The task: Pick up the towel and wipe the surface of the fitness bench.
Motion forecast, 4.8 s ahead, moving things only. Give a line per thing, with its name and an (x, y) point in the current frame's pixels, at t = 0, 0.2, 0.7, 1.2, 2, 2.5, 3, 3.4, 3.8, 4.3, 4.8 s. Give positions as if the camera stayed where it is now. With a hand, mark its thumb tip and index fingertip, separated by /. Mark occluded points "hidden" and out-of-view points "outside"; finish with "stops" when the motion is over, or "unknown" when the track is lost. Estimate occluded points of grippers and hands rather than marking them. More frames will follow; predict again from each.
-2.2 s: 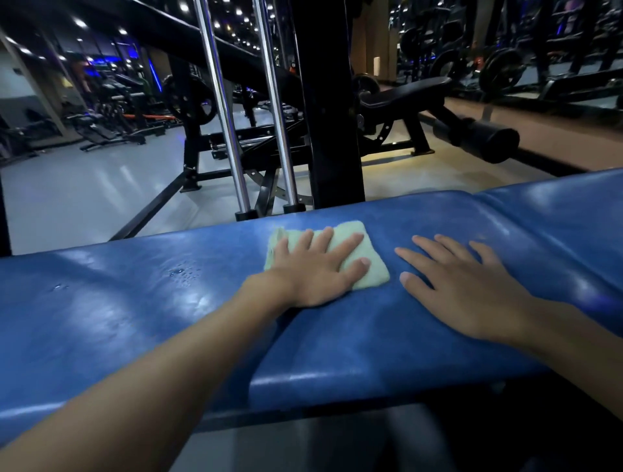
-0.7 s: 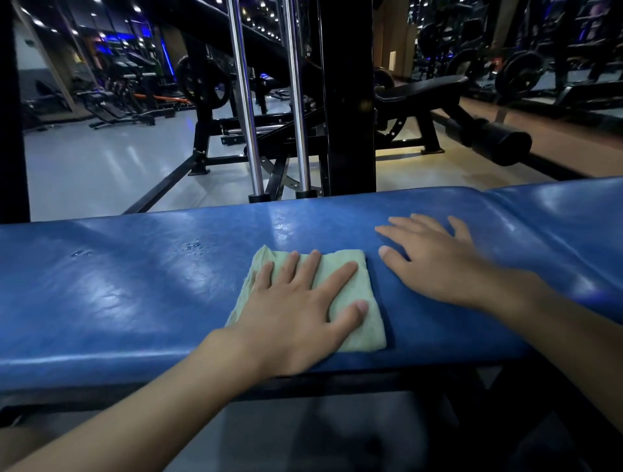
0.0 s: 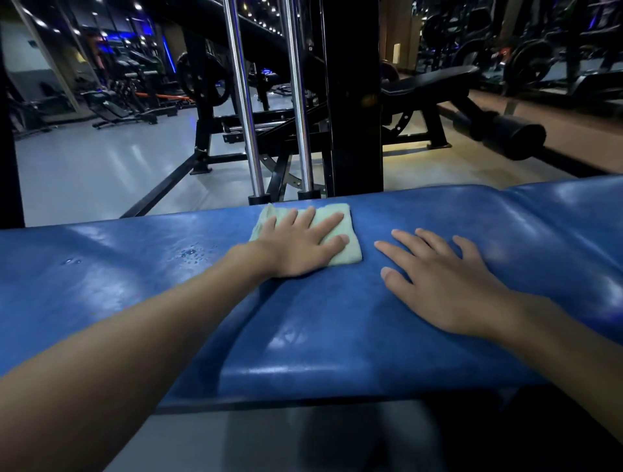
light green folded towel: (307, 235) (298, 303) (296, 230) (285, 259) (282, 212) (248, 319) (267, 217) (254, 257) (234, 308) (256, 217) (191, 318)
left hand: (342, 237)/(338, 211) (349, 317)/(350, 261) (331, 232)/(328, 207) (327, 263)/(326, 230) (314, 209)/(309, 192) (299, 333)/(309, 273) (296, 216)/(295, 197) (292, 260)/(293, 229) (279, 312)/(285, 266) (284, 216)/(284, 196) (229, 332)/(255, 272)
right hand: (386, 264)/(377, 235) (386, 264)/(378, 238) (370, 268)/(364, 239) (372, 268)/(364, 238) (355, 273)/(349, 239) (354, 273)/(352, 244) (327, 273)/(326, 242) (328, 274)/(326, 244) (303, 269)/(308, 240) (302, 274)/(305, 243) (293, 261)/(297, 233)

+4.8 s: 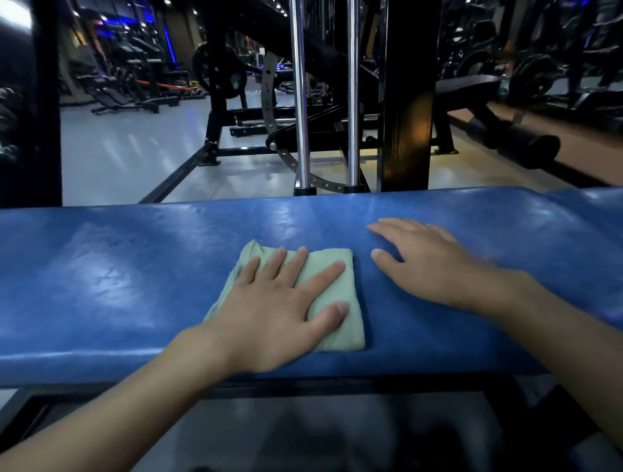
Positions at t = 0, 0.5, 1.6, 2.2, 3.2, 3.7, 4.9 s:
light green folded towel: (292, 296) (291, 204) (281, 211) (250, 312) (233, 271) (235, 240) (221, 227)
left hand: (343, 308)/(343, 256) (322, 200)/(316, 187) (314, 212)/(309, 194) (305, 325)/(307, 269) (277, 280)/(281, 243) (271, 243)/(272, 218) (253, 229)/(255, 207)
right hand: (373, 248)/(368, 223) (362, 256)/(355, 230) (350, 254)/(345, 229) (348, 254)/(347, 231) (323, 254)/(320, 232) (304, 259)/(305, 234) (276, 268)/(280, 241)

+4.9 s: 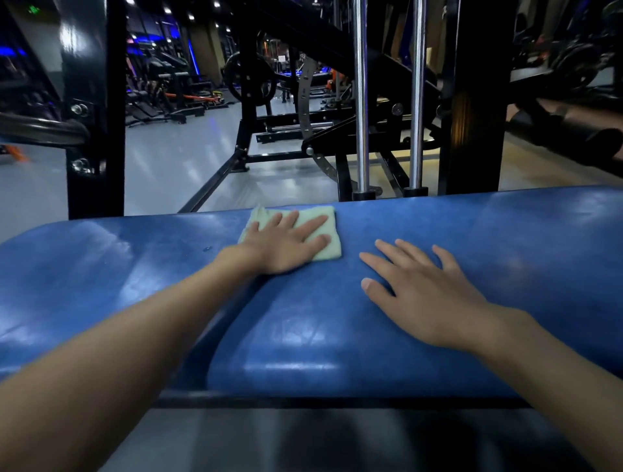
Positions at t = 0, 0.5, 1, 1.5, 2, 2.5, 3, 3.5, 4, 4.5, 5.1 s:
light green folded towel: (291, 234) (278, 270) (281, 241) (271, 263) (265, 247) (263, 244) (246, 273) (251, 232) (222, 292) (239, 230) (194, 322)
left hand: (326, 235)/(322, 213) (323, 274)/(321, 242) (320, 245)/(316, 221) (316, 267)/(315, 235) (301, 252)/(301, 224) (296, 250)/(298, 225) (281, 279)/(286, 244) (282, 236)/(283, 214) (257, 298)/(266, 257) (268, 231)/(270, 210) (188, 376)/(229, 310)
right hand: (366, 277)/(360, 248) (365, 275)/(360, 247) (346, 270)/(344, 242) (347, 267)/(343, 240) (326, 259)/(325, 235) (324, 258)/(325, 234) (301, 256)/(306, 235) (297, 267)/(303, 240) (284, 266)/(290, 240) (286, 269)/(290, 241) (299, 263)/(298, 259)

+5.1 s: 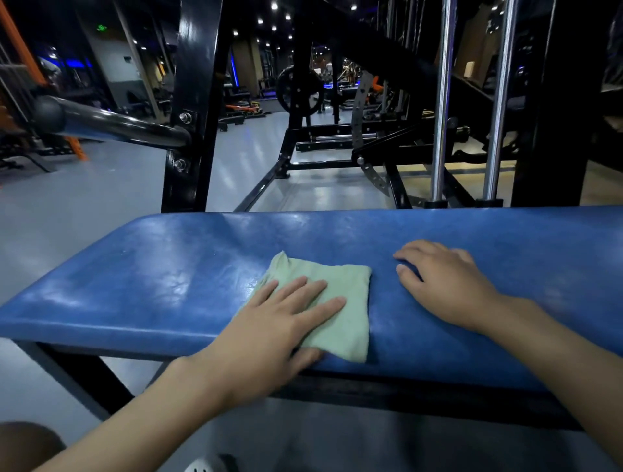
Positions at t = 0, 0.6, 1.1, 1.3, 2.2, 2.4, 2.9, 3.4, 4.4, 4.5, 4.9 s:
light green folded towel: (310, 306) (291, 276) (291, 305) (299, 268) (299, 299) (302, 253) (295, 247) (279, 271) (259, 291) (266, 272) (286, 224)
left hand: (324, 348)/(346, 296) (282, 228)/(266, 203) (334, 309)/(338, 266) (337, 272)/(337, 241) (343, 304)/(345, 260) (340, 256)/(337, 231) (331, 249)/(328, 227) (317, 275)/(319, 243) (296, 297)/(308, 257) (302, 278)/(309, 245) (310, 222)/(308, 207)
right hand: (399, 261)/(391, 258) (398, 259)/(391, 259) (379, 255)/(373, 240) (367, 269)/(363, 245) (367, 259)/(364, 234) (361, 263)/(361, 241) (359, 263)/(360, 240) (341, 269)/(344, 245) (328, 273)/(332, 247) stops

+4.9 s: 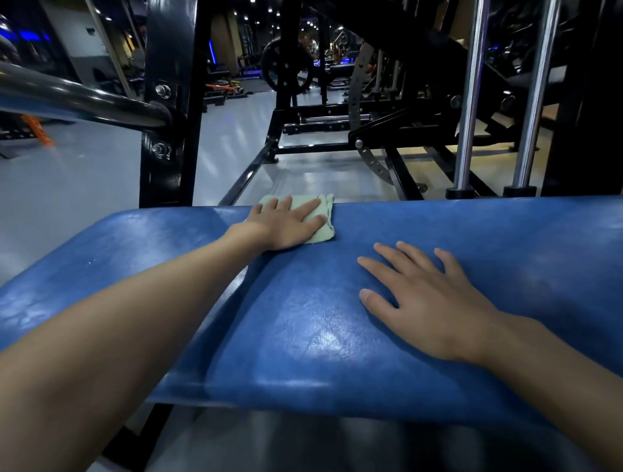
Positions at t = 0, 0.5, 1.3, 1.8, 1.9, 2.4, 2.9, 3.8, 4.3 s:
light green folded towel: (293, 220) (253, 344) (268, 245) (241, 302) (251, 268) (252, 248) (226, 300) (185, 343) (243, 221)
left hand: (323, 217)/(316, 199) (309, 354)/(315, 286) (307, 246)/(304, 220) (289, 306)/(293, 259) (292, 269)/(292, 236) (290, 250)/(289, 222) (273, 301)/(277, 259) (232, 345)/(248, 287) (271, 218)/(267, 200)
right hand: (365, 288)/(359, 251) (357, 281)/(355, 248) (348, 288)/(344, 252) (325, 290)/(326, 254) (327, 289)/(326, 255) (327, 289)/(324, 253) (306, 290)/(308, 255) (285, 289)/(289, 253) (287, 288)/(288, 253)

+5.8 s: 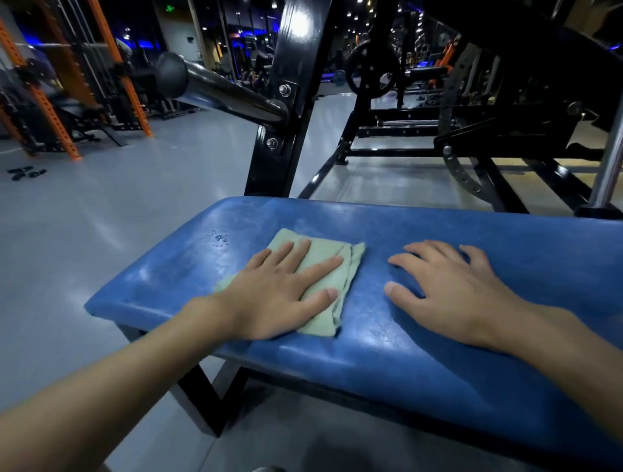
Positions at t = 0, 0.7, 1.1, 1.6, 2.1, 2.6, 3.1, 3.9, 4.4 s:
light green folded towel: (297, 281) (317, 218) (300, 250) (287, 262) (309, 221) (258, 298) (306, 213) (264, 238) (253, 246)
left hand: (334, 291)/(342, 253) (345, 218)/(342, 200) (333, 256)/(339, 229) (321, 268)/(327, 237) (337, 225)/(338, 205) (296, 308)/(316, 260) (330, 211)/(330, 195) (291, 242)/(297, 219) (283, 250)/(291, 224)
right hand: (385, 278)/(383, 251) (359, 282)/(358, 249) (358, 282)/(357, 250) (350, 270)/(358, 243) (349, 271)/(359, 241) (337, 263)/(344, 236) (335, 270)/(342, 243) (309, 266)/(318, 239) (307, 267)/(317, 241)

